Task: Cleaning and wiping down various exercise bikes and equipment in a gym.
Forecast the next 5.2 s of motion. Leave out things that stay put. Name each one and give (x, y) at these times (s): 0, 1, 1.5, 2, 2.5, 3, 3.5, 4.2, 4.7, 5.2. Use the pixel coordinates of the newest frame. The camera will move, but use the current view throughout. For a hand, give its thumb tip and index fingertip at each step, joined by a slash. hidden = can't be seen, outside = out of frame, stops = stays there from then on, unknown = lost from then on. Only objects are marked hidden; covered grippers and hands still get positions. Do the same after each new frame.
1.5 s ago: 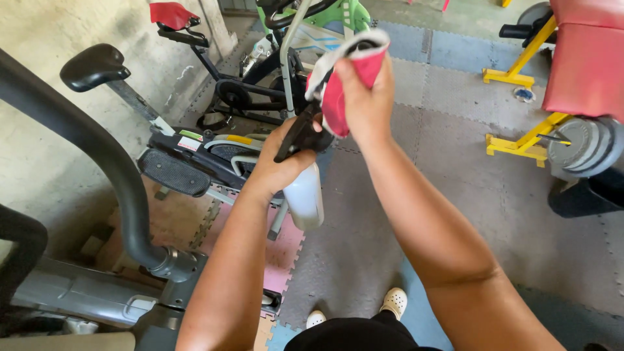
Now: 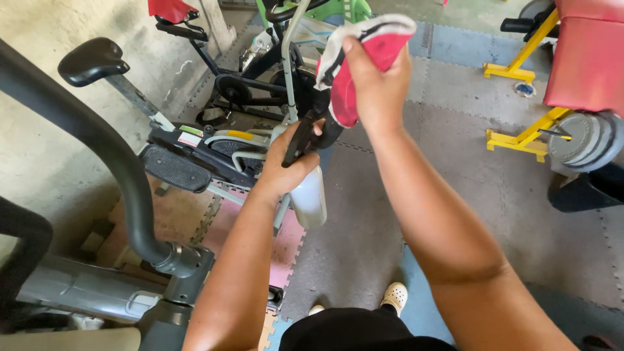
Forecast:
white spray bottle with black trigger: (306, 183) (301, 180) (304, 191) (290, 196) (282, 191) (254, 182) (235, 182) (224, 177) (217, 168) (210, 147)
red and black cleaning cloth with white trim: (359, 63) (322, 120) (328, 115) (299, 98) (252, 93) (183, 71) (210, 111) (141, 44) (199, 109) (110, 43)
elliptical bike handlebar with black foam grip: (346, 98) (335, 79) (339, 79) (331, 58) (289, 52) (201, 35) (176, 37) (145, 21) (141, 25) (123, 27)
left hand: (313, 156)/(318, 130) (304, 167)/(308, 140) (304, 178)/(303, 149) (293, 182)/(286, 149) (273, 177)/(256, 155) (237, 163)/(220, 144) (228, 170)/(192, 135) (216, 164)/(184, 120) (212, 152)/(184, 120) (199, 133)/(185, 101)
right hand: (348, 42)/(363, 34) (315, 104)/(318, 100) (322, 94)/(328, 89) (280, 79)/(296, 66) (226, 78)/(240, 57) (148, 52)/(154, 23) (192, 110)/(198, 92) (101, 17)/(108, 13) (178, 106)/(183, 90) (57, 1)/outside

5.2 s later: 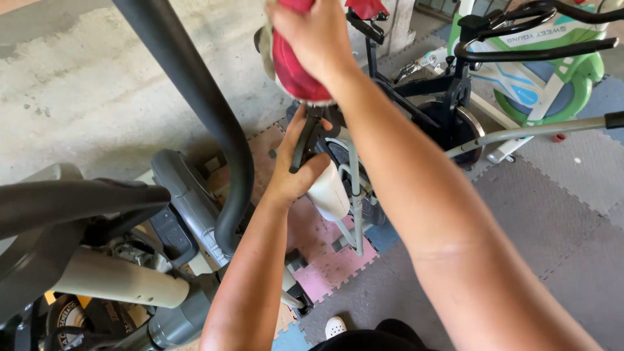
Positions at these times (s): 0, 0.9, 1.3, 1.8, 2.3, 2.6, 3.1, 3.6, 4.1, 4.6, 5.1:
white spray bottle with black trigger: (323, 178) (321, 176) (339, 183) (343, 193) (345, 211) (336, 204) (314, 166) (311, 152) (308, 154) (315, 154) (323, 161)
red and black cleaning cloth with white trim: (295, 54) (327, 140) (338, 106) (349, 150) (385, 169) (365, 161) (320, 56) (300, 40) (305, 61) (282, 33) (280, 29)
elliptical bike handlebar with black foam grip: (310, 59) (302, 51) (292, 48) (292, 48) (292, 48) (292, 48) (292, 48) (291, 30) (287, 34) (289, 38) (288, 32)
left hand: (322, 161)/(326, 128) (319, 164)/(305, 132) (329, 166)/(306, 133) (343, 163)/(339, 143) (346, 181)/(359, 160) (342, 169)/(348, 149) (309, 107)/(306, 93) (295, 72)/(299, 70) (295, 87)/(296, 78) (298, 121)/(292, 90) (315, 128)/(314, 103)
right hand: (275, 11)/(286, 6) (312, 135)/(315, 111) (350, 74)/(336, 82) (352, 122)/(325, 136) (404, 154)/(362, 145) (400, 142)/(357, 147) (335, 52)/(325, 55) (323, 27)/(293, 44) (306, 55)/(289, 59) (266, 48)/outside (270, 39)/(280, 9)

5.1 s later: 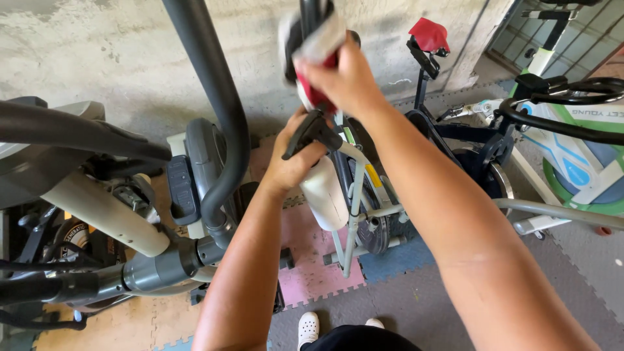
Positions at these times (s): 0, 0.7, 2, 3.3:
white spray bottle with black trigger: (321, 180) (318, 188) (292, 195) (297, 197)
red and black cleaning cloth with white trim: (314, 54) (311, 87) (309, 62) (309, 60)
elliptical bike handlebar with black foam grip: (316, 59) (315, 59) (314, 72) (317, 93)
left hand: (321, 149)/(327, 125) (321, 158)/(331, 136) (289, 168)/(292, 144) (298, 173)/(300, 150)
right hand: (302, 60)/(320, 36) (309, 91)/(314, 64) (288, 56)/(312, 36) (301, 22)/(308, 28)

